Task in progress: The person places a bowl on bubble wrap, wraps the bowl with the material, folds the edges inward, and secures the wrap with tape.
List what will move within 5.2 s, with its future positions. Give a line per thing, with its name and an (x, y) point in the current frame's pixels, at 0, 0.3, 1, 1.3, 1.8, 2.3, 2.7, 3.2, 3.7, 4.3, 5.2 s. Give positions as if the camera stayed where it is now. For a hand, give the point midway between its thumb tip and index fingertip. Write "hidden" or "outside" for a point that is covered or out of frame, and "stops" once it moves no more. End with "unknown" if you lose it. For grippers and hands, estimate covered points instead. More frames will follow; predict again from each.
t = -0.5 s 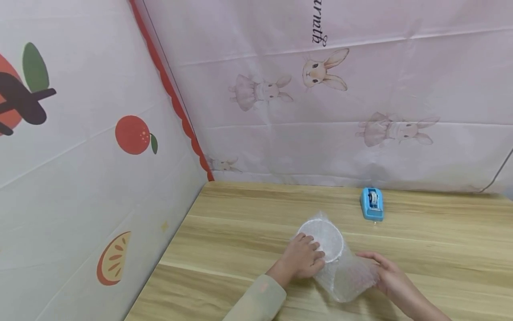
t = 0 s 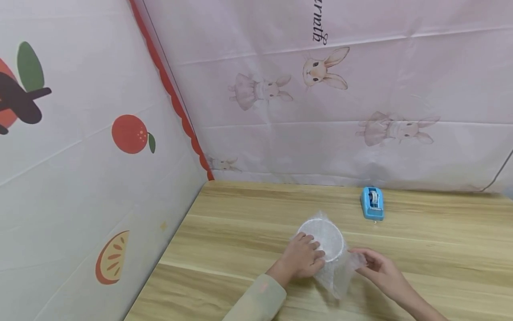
clear bubble wrap sheet: (333, 258) (328, 254) (328, 250) (328, 248) (327, 244) (327, 243) (327, 243) (327, 243) (325, 241) (323, 240) (322, 236)
left hand: (321, 256) (321, 256) (321, 255) (321, 255) (320, 252) (323, 255) (323, 261) (311, 256) (311, 254) (310, 255) (318, 255)
right hand: (347, 258) (342, 253) (339, 242) (337, 238) (336, 233) (336, 230) (335, 229) (338, 227) (329, 248) (320, 250) (320, 254)

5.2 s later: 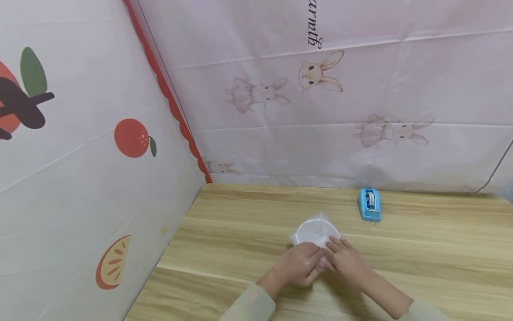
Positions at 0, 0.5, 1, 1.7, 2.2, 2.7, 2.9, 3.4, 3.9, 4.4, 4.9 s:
right hand: (318, 256) (322, 262) (325, 258) (324, 258) (325, 257) (325, 257) (324, 258) (324, 258) (326, 256) (368, 222) (383, 223)

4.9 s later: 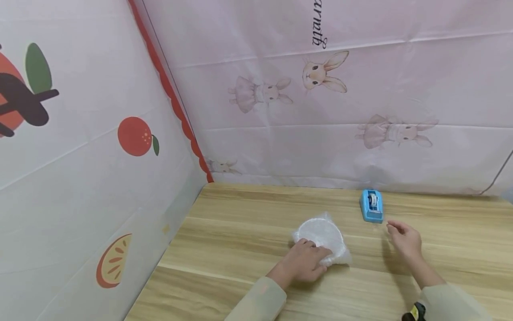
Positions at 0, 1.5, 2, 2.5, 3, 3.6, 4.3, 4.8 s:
piece of clear tape: (382, 219) (377, 214) (372, 215) (342, 223) (320, 238) hidden hidden hidden
right hand: (385, 224) (373, 219) (366, 218) (339, 217) (319, 236) stops

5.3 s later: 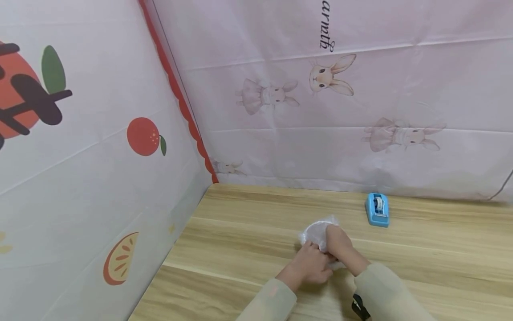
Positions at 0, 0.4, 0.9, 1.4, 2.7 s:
right hand: (326, 240) (325, 241) (325, 243) (326, 244) (347, 234)

